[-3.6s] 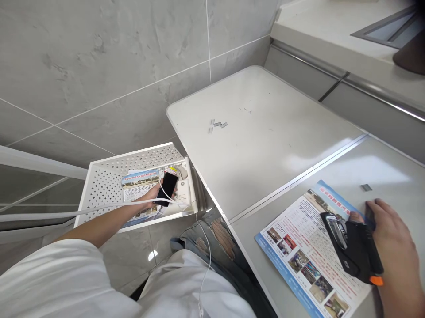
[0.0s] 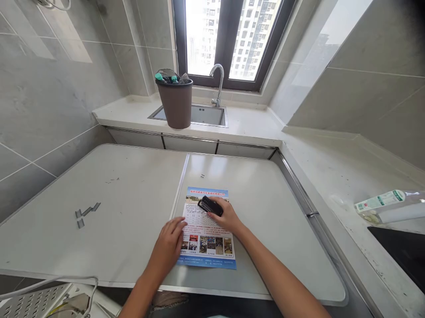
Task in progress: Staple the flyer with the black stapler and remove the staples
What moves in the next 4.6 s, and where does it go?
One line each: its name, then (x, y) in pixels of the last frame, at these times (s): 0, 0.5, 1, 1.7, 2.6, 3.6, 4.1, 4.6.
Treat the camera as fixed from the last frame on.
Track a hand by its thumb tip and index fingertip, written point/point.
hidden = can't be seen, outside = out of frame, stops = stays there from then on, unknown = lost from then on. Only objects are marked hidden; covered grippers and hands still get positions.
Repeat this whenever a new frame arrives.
black stapler with orange tip: (211, 206) (210, 206) (209, 206) (227, 207) (229, 204) (230, 204) (232, 203) (237, 208)
blue and white printed flyer: (207, 227) (207, 227) (206, 227) (227, 227) (233, 223) stops
left hand: (180, 234)/(190, 225) (180, 227)/(186, 216) (180, 226)/(182, 212) (181, 226)/(183, 215) (219, 209)/(223, 202) (222, 205)/(220, 199) (215, 191)/(220, 188) (205, 189)/(206, 184)
right hand: (209, 213)/(206, 200) (210, 213)/(205, 203) (210, 213)/(205, 203) (230, 213)/(224, 202) (237, 206)/(233, 196) (236, 208)/(233, 200) (237, 216)/(229, 212) (240, 212)/(239, 205)

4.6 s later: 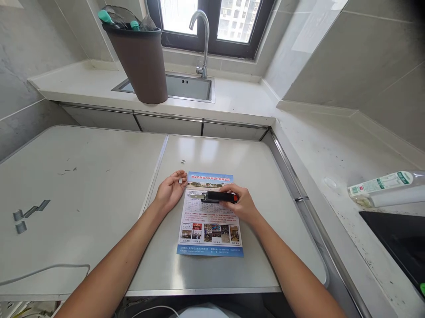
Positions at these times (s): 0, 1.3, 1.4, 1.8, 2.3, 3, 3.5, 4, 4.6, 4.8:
small strip of staples: (181, 181) (234, 168) (244, 168) hidden hidden (249, 167) stops
left hand: (183, 177)/(182, 172) (189, 179)/(189, 176) (183, 176)/(185, 174) (178, 166)/(185, 158) (181, 174)/(184, 174) (196, 183)/(203, 180) (202, 197)/(205, 194) (202, 201)/(206, 201) stops
right hand: (222, 202)/(220, 194) (234, 170)/(230, 170) (246, 169)/(242, 169) (252, 171)/(246, 171) (250, 173)/(244, 168) (224, 205)/(222, 190) (220, 201)/(217, 191) stops

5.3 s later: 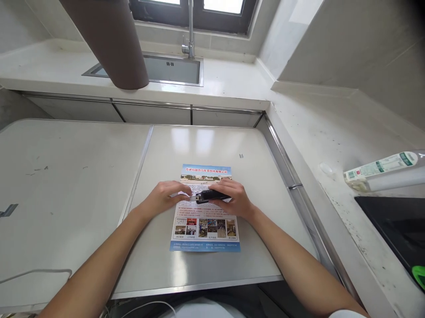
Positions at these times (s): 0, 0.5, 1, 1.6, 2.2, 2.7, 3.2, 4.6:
black stapler with orange tip: (212, 195) (214, 191) (241, 170) (237, 172) (235, 180) (228, 183) (222, 185) (246, 173)
blue and white printed flyer: (206, 208) (206, 208) (208, 217) (198, 226) (203, 224) (205, 230) (205, 232) (202, 222)
left hand: (188, 196)/(191, 196) (196, 190)/(197, 186) (195, 195)/(197, 183) (193, 200)/(198, 193) (194, 200)/(198, 191) (198, 205)/(203, 195) (198, 206)/(203, 196) (193, 197)/(199, 190)
right hand: (210, 201)/(207, 191) (213, 194)/(211, 184) (238, 172)/(238, 165) (235, 173)/(234, 167) (229, 184)/(227, 178) (222, 187)/(219, 177) (222, 185)/(215, 179) (251, 178)/(248, 174)

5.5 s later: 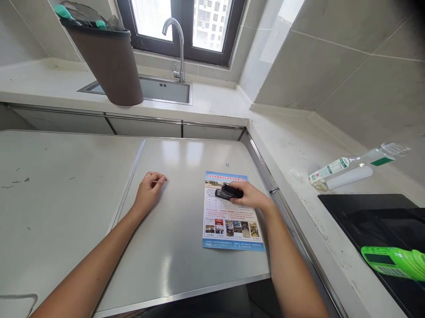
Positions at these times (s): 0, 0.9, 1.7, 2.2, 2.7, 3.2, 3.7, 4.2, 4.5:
black stapler with orange tip: (229, 192) (159, 199) (159, 199) (159, 199) (159, 198) (159, 197) (178, 196) (198, 194) (197, 192)
blue and white printed flyer: (230, 211) (159, 220) (159, 220) (159, 220) (159, 220) (159, 220) (176, 217) (199, 213) (196, 213)
left hand: (165, 177)/(167, 181) (126, 166)/(120, 184) (117, 166)/(113, 184) (117, 167)/(113, 183) (120, 166)/(115, 183) (127, 167)/(121, 184) (144, 172)/(138, 187) (182, 206)/(185, 193) (185, 201)/(185, 194)
right hand: (232, 200)/(229, 197) (217, 173)/(216, 163) (189, 165)/(190, 169) (230, 171)/(231, 178) (173, 199)/(177, 193) (162, 205)/(166, 199) (181, 204)/(182, 197) (201, 199)/(200, 192) (205, 198)/(205, 190)

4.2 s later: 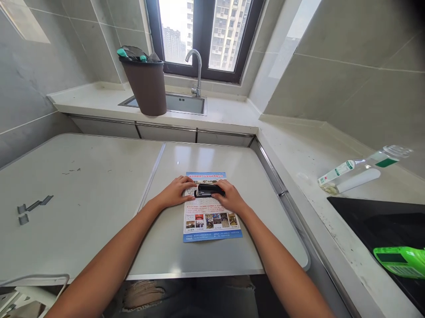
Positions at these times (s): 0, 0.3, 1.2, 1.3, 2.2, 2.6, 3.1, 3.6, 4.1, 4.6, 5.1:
black stapler with orange tip: (210, 190) (209, 188) (207, 190) (206, 190) (204, 188) (214, 191) (210, 203) (212, 207) stops
left hand: (195, 200)/(198, 188) (198, 196)/(198, 190) (196, 195)/(195, 192) (196, 194)/(194, 191) (187, 186)/(190, 183) (183, 178)/(184, 176) (182, 181)/(189, 177) (194, 188)/(192, 177) (195, 191)/(190, 182) (185, 181)/(182, 180) (181, 182)/(179, 184)
right hand: (212, 195)/(211, 189) (216, 194)/(217, 186) (210, 194)/(208, 183) (208, 195)/(205, 187) (212, 191)/(202, 189) (214, 195)/(213, 187) (212, 207)/(209, 200) (212, 196)/(209, 190) (191, 187)/(192, 187) (236, 169)/(232, 170) (240, 173)/(236, 171)

